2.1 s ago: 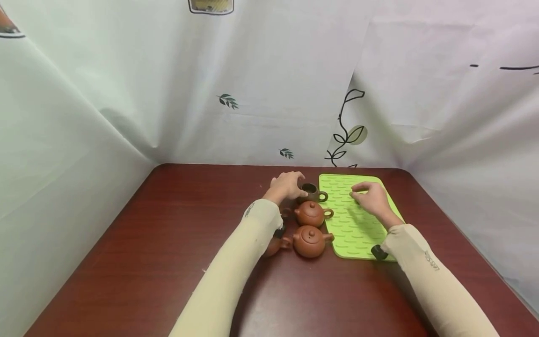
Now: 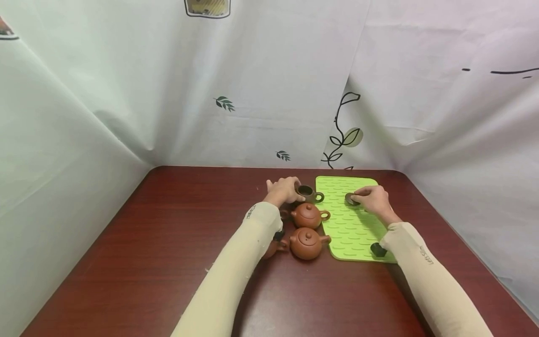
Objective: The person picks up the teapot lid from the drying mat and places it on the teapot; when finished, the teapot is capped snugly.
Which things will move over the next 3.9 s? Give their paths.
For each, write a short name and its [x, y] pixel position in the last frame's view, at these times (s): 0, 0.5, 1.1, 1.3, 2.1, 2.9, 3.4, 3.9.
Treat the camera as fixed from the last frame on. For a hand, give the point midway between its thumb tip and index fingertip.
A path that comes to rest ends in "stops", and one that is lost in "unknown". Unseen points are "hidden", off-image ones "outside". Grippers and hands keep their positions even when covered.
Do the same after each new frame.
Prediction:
dark brown teapot lid: [352, 199] [342, 195] [332, 193] [326, 191] [313, 187] [304, 188] stops
right hand: [352, 196] [342, 193] [331, 191] [327, 189] [313, 185] [304, 187] stops

